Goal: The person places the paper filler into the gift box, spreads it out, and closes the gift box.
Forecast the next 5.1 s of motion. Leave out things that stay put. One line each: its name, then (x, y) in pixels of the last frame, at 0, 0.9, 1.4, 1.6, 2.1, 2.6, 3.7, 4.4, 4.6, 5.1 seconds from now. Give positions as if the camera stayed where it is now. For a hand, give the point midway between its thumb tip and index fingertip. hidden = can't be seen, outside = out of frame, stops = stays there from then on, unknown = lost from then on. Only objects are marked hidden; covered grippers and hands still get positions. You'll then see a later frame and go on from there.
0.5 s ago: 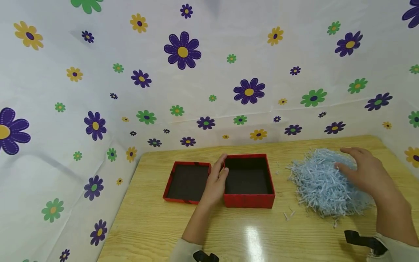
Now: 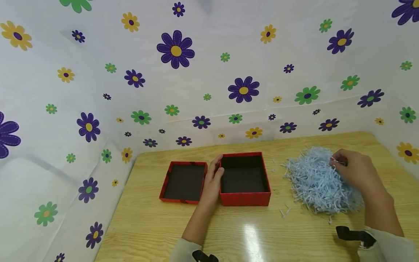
clump of light blue shredded paper: (333, 162) (330, 148) (334, 148) (334, 143) (316, 128) (266, 126) (238, 164) (235, 177) (240, 176) (240, 176)
right hand: (330, 161) (348, 138) (349, 125) (348, 116) (320, 94) (269, 88) (235, 144) (236, 160) (249, 151) (313, 140)

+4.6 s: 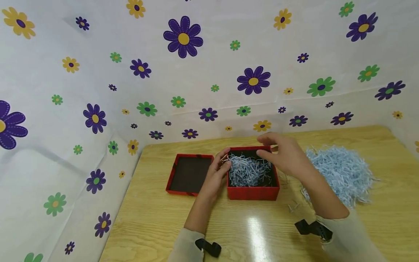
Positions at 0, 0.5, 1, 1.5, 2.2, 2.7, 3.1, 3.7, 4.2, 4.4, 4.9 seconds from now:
clump of light blue shredded paper: hidden hidden hidden (343, 156) (348, 142) (348, 123) (340, 109) (289, 111) (256, 126) (249, 139) (245, 166)
right hand: (258, 146) (326, 135) (342, 145) (341, 151) (359, 130) (358, 106) (351, 88) (296, 90) (256, 106) (249, 121) (244, 156)

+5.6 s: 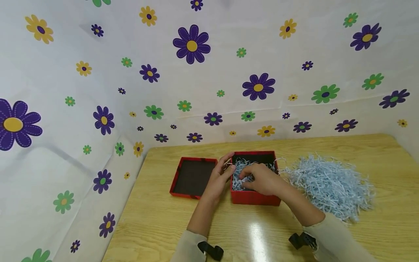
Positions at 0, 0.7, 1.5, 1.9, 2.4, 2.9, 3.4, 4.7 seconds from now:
right hand: (241, 181) (243, 172) (244, 171) (237, 165) (240, 167) (245, 175) (246, 164) (302, 148)

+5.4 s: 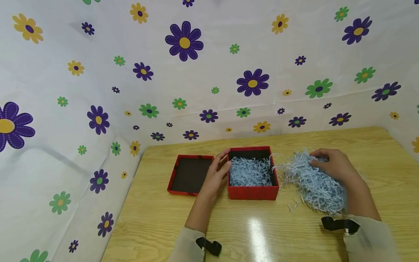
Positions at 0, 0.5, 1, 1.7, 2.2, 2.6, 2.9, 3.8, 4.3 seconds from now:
clump of light blue shredded paper: (308, 162) (313, 154) (320, 146) (326, 125) (295, 114) (264, 135) (261, 153) (259, 171) hidden
right hand: (307, 157) (318, 141) (330, 129) (340, 99) (302, 90) (270, 107) (264, 133) (267, 155) (249, 162)

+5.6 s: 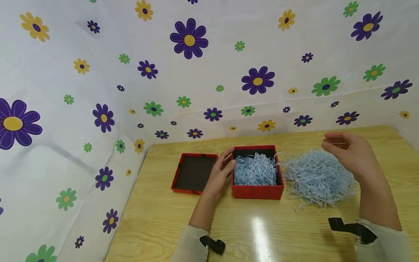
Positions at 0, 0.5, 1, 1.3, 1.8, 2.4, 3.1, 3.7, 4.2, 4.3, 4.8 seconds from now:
clump of light blue shredded paper: hidden hidden (316, 158) (317, 151) (319, 144) (316, 138) (286, 124) (248, 132) (248, 149) (248, 152) (247, 160)
right hand: (319, 140) (315, 150) (317, 153) (323, 144) (330, 135) (326, 130) (295, 115) (258, 122) (255, 141) (255, 144) (252, 151)

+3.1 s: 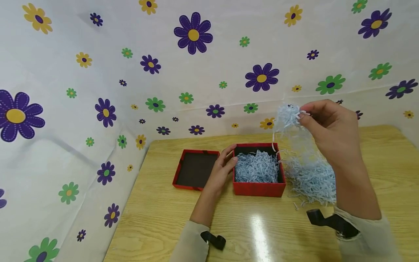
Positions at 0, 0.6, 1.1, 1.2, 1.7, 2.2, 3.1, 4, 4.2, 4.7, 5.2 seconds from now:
clump of light blue shredded paper: (290, 122) (251, 129) (250, 147) (250, 150) (249, 158) hidden hidden hidden hidden hidden hidden
right hand: (299, 113) (261, 120) (257, 139) (257, 141) (255, 148) (248, 150) (244, 151) (287, 140) (304, 142) (326, 160) (324, 154)

